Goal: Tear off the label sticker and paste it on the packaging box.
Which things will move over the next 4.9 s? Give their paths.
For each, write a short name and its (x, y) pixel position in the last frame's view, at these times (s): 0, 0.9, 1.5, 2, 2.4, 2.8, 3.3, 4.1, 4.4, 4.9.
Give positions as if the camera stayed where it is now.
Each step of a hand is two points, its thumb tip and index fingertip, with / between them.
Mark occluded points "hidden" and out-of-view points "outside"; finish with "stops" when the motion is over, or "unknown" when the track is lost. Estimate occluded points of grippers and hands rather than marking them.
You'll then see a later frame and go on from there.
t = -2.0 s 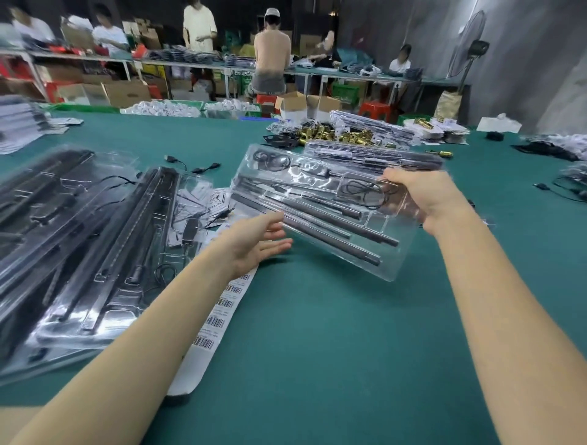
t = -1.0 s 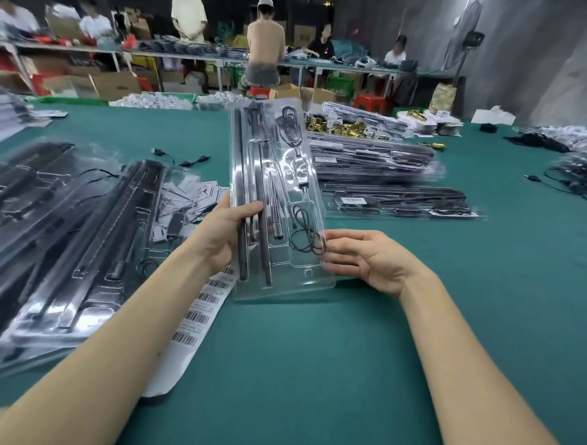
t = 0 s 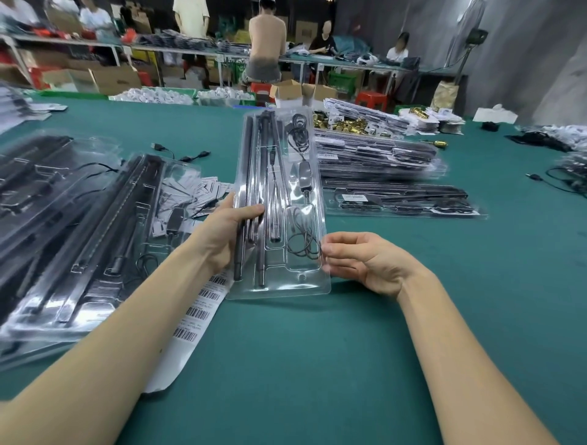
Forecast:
clear blister pack with black rods: (278, 204) (297, 222) (367, 215) (362, 219) (359, 225) (368, 246) (376, 246) stops
strip of barcode labels: (200, 305) (200, 305) (200, 305) (200, 305) (200, 305) (199, 262) (216, 263) (214, 277) stops
left hand: (264, 210)/(236, 187) (280, 205)/(285, 203) (284, 232)/(280, 230) (275, 219)/(272, 224) (274, 226)/(275, 234) (246, 198)/(232, 232) (240, 227)/(237, 216) (256, 223)/(252, 210) (258, 225)/(249, 218) (258, 225)/(248, 216)
right hand: (323, 251)/(319, 245) (331, 212)/(336, 208) (350, 220)/(366, 226) (333, 227)/(328, 247) (285, 255)/(295, 221) (289, 263)/(288, 236) (301, 229)/(307, 239) (254, 203)/(254, 200) (256, 204)/(261, 198) (257, 212)/(257, 207)

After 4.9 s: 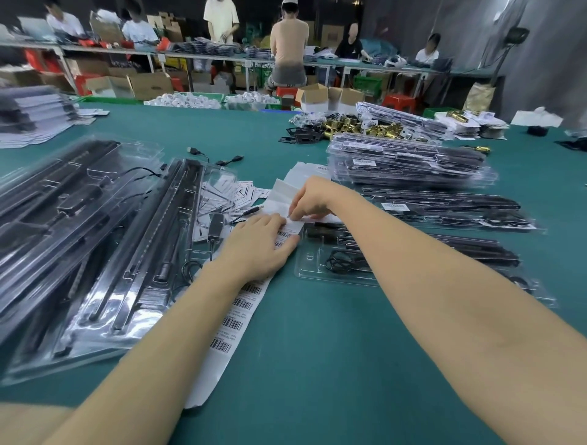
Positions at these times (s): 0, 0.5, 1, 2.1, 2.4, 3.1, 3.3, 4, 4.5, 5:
strip of barcode labels: (252, 286) (252, 286) (252, 285) (267, 267) (274, 265) (274, 260) (276, 259) (274, 260) (274, 260) (255, 266)
small barcode sticker: hidden hidden hidden (320, 181) (317, 180) (316, 180) (314, 182) (310, 188) (311, 188) (325, 168)
left hand: (297, 233)/(284, 222) (297, 232)/(285, 222) (297, 233)/(284, 221) (284, 187)/(278, 193) (297, 165)/(284, 169) (293, 169)/(298, 169) (293, 157)/(302, 171) (299, 160)/(305, 174) (299, 153)/(300, 166) (250, 166)/(247, 175)
right hand: (293, 219)/(293, 214) (290, 218)/(288, 211) (290, 218)/(288, 214) (327, 184)/(339, 168) (327, 183)/(323, 180) (311, 184)/(310, 167) (310, 185)/(308, 170) (309, 188)/(309, 178) (309, 183)/(313, 175) (336, 167)/(334, 163)

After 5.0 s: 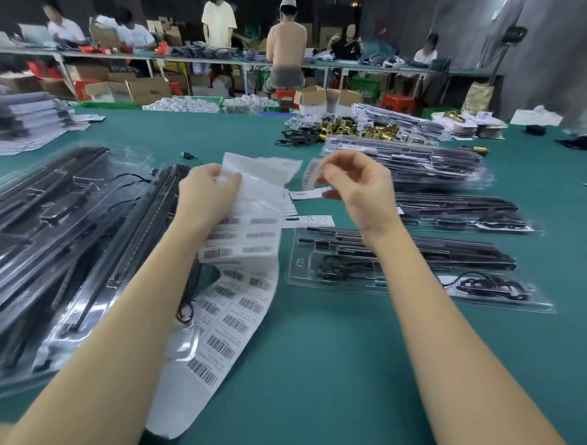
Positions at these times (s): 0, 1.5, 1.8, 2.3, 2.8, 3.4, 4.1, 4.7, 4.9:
strip of barcode labels: (238, 275) (233, 267) (264, 289) stops
small barcode sticker: (313, 172) (349, 235) (346, 241) (347, 252) (345, 256) (347, 259) stops
left hand: (238, 171)/(236, 181) (294, 228)/(277, 224) (319, 233)/(316, 230) (333, 251)/(331, 247) (334, 246)/(332, 240) (338, 250)/(332, 245) (332, 254)/(330, 247) (318, 245)/(319, 242) (342, 246)/(318, 247)
right hand: (324, 171)/(322, 168) (358, 228)/(363, 230) (354, 232)/(360, 233) (354, 243)/(359, 242) (354, 250)/(360, 250) (357, 255)/(363, 258) (355, 260)/(357, 259) (356, 255)/(364, 253) (342, 247)/(374, 255)

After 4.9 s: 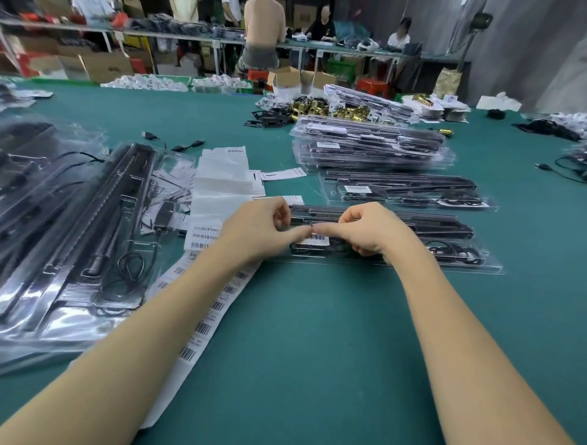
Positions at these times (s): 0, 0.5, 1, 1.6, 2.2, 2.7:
clear blister pack with black rods: (381, 239) (381, 239) (380, 238) (403, 223) (420, 189) (424, 189)
small barcode sticker: (315, 239) (312, 239) (312, 239) (320, 204) (370, 182) (371, 189)
left hand: (310, 225)/(286, 226) (278, 212)/(276, 211) (293, 191)/(270, 206) (315, 189)/(308, 189) (342, 169)/(336, 174) (376, 209)/(367, 179)
right hand: (310, 225)/(341, 232) (325, 246)/(333, 236) (326, 240)/(329, 237) (312, 208)/(313, 225) (396, 186)/(388, 194) (389, 202)/(385, 206)

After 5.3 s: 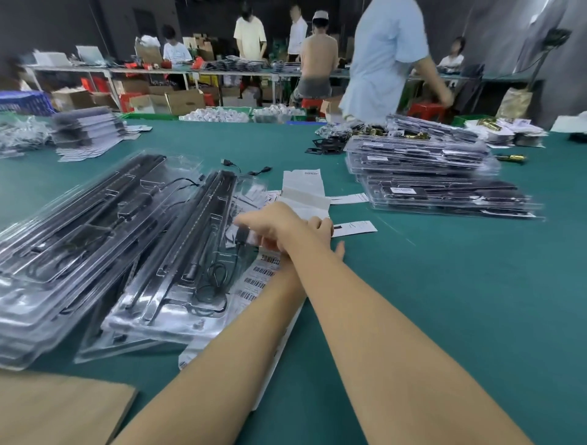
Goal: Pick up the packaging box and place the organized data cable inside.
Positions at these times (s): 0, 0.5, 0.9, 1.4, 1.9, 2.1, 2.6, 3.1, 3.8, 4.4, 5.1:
clear blister pack with black rods: hidden (249, 231) (331, 202) (376, 257) (405, 264) (399, 282) (404, 284) (404, 284) (404, 284) (404, 284) (426, 277)
coiled black data cable: hidden hidden hidden (320, 212) (320, 212) (320, 212) (317, 217) (325, 225) (338, 178) (330, 239) (337, 210)
clear blister pack with black rods and loose cord: (96, 220) (96, 220) (96, 220) (173, 261) (157, 259) (168, 270) (177, 267) (177, 267) (159, 271) (175, 259) (175, 259)

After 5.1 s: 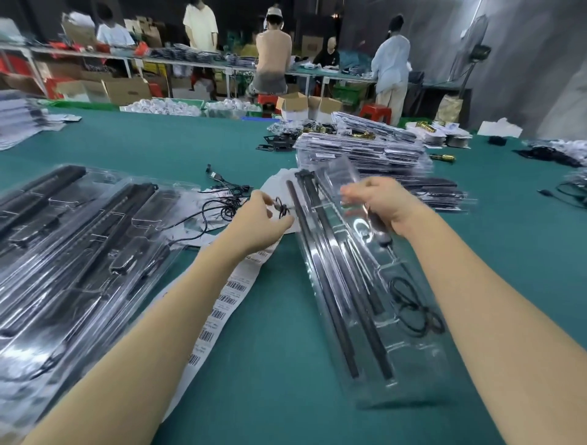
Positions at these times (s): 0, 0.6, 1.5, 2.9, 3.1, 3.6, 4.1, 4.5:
clear blister pack with black rods: (362, 271) (369, 229) (381, 250) stops
coiled black data cable: (280, 208) (279, 210) (342, 178) (319, 213) (317, 223) (305, 193) (314, 197) (313, 194)
left hand: (294, 216)/(273, 203) (239, 206)/(251, 194) (321, 167)/(330, 165) (332, 213)/(339, 203) (326, 226)/(340, 219) (312, 190)/(306, 180) (318, 197)/(324, 184) (318, 189)/(321, 181)
right hand: (340, 193)/(347, 195) (335, 242)/(318, 230) (329, 245)/(345, 242) (349, 196)/(340, 156) (325, 205)/(315, 165) (349, 181)/(335, 185) (320, 185)/(335, 194) (321, 204)/(326, 212)

